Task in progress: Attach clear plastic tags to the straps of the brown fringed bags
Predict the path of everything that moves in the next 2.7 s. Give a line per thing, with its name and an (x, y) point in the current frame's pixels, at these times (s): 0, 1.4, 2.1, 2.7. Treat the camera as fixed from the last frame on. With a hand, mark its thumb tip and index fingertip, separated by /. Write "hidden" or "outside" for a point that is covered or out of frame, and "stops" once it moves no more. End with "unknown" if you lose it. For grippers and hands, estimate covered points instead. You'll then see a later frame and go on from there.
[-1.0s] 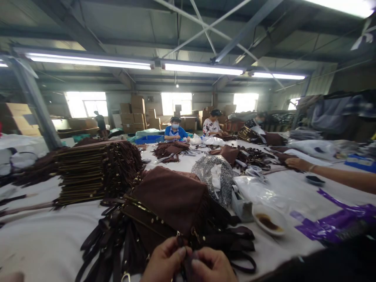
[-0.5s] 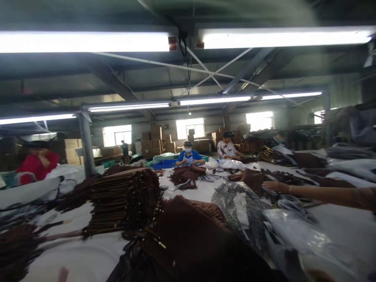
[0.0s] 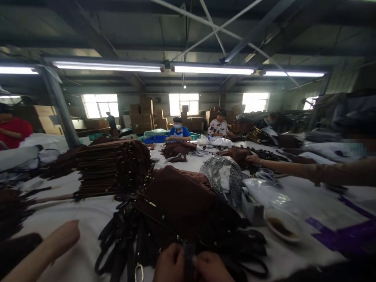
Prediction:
brown fringed bag: (178, 200) (182, 208) (178, 211) (177, 217)
small clear plastic sleeve: (189, 257) hidden (193, 267) (193, 275)

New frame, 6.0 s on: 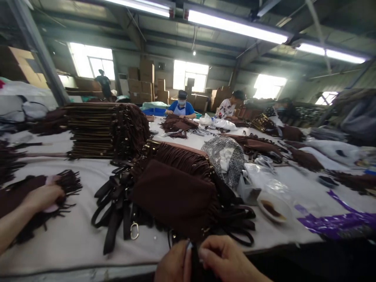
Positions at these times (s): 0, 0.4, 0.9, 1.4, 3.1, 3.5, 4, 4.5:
brown fringed bag: (175, 198) (171, 198) (169, 201) (168, 208) (172, 213) (173, 210) stops
small clear plastic sleeve: (189, 250) (189, 252) (190, 255) (191, 258) (194, 261) (193, 256) (183, 218) (175, 189)
left hand: (191, 253)/(195, 254) (180, 258)/(186, 257) (177, 259)/(184, 250) (192, 255)/(191, 271) (196, 267)/outside (197, 262)/(201, 280) unknown
right hand: (204, 253)/(203, 263) (189, 245)/(189, 256) (189, 248)/(188, 258) (198, 263)/(197, 259) (199, 260)/(193, 268) (204, 252)/(193, 256) (200, 255)/(199, 265) (215, 262)/(206, 252)

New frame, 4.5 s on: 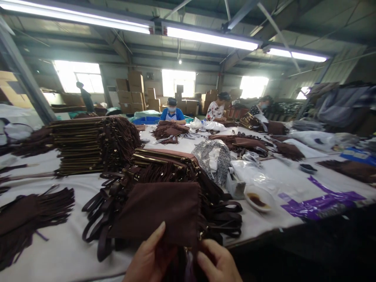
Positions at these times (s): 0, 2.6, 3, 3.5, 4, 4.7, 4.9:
brown fringed bag: (160, 212) hidden hidden hidden (166, 162) stops
long clear plastic sleeve: hidden hidden (206, 219) (188, 222) (193, 240) (192, 248) (192, 247)
right hand: (197, 254)/(192, 248) (216, 169)/(214, 170) (215, 221)/(210, 222) (190, 217)/(186, 221) (199, 226)/(202, 234) (198, 239)/(199, 247) (198, 237)/(201, 246)

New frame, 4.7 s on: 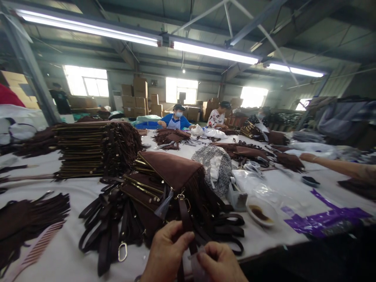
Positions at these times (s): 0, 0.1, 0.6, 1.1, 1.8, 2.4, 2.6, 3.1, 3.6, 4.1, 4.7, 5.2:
long clear plastic sleeve: (194, 265) (194, 263) (194, 262) (194, 264) (194, 266) (193, 265) (193, 263) (197, 251) (193, 239) (195, 231) (187, 219) (185, 210)
left hand: (193, 233)/(195, 228) (194, 235)/(196, 227) (192, 230)/(194, 228) (193, 232)/(196, 234) (193, 233)/(192, 231) (194, 235)/(192, 235) (192, 232)/(191, 241) (196, 206)/(193, 208) (184, 201)/(188, 208) (187, 199)/(187, 203) (178, 194)/(180, 198) (180, 196)/(180, 193)
right hand: (199, 255)/(201, 264) (200, 252)/(202, 262) (196, 254)/(199, 263) (195, 253)/(200, 264) (195, 254)/(194, 261) (194, 251)/(188, 248) (193, 245)/(188, 244) (196, 237)/(194, 243) (190, 220)/(190, 227) (193, 207)/(189, 213) (185, 200)/(183, 205) (183, 188)/(182, 190)

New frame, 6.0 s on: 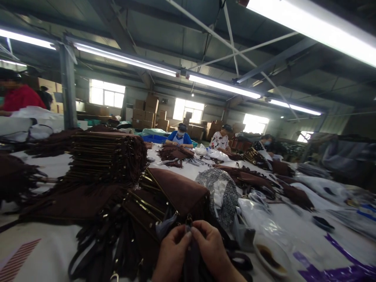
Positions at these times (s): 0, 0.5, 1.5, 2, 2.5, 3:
long clear plastic sleeve: (193, 251) (186, 243) (189, 250) (190, 247) (190, 243) hidden
left hand: (192, 230)/(191, 227) (192, 235)/(194, 229) (190, 239)/(192, 232) (190, 238)/(192, 236) (187, 232)/(184, 217) (184, 224)/(189, 214)
right hand: (194, 227)/(190, 228) (191, 219)/(191, 225) (194, 224)/(192, 231) (200, 218)/(202, 223) (191, 208)/(193, 214) (197, 231)/(202, 239)

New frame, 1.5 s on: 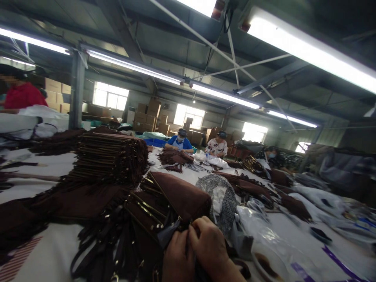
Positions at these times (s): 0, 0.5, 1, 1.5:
long clear plastic sleeve: (190, 252) (191, 249) (191, 244) hidden
left hand: (191, 241)/(193, 235) (191, 240)/(193, 238) (189, 234)/(186, 219) (185, 226)/(190, 217)
right hand: (195, 226)/(193, 234) (201, 220)/(203, 225) (193, 211)/(194, 216) (198, 232)/(202, 241)

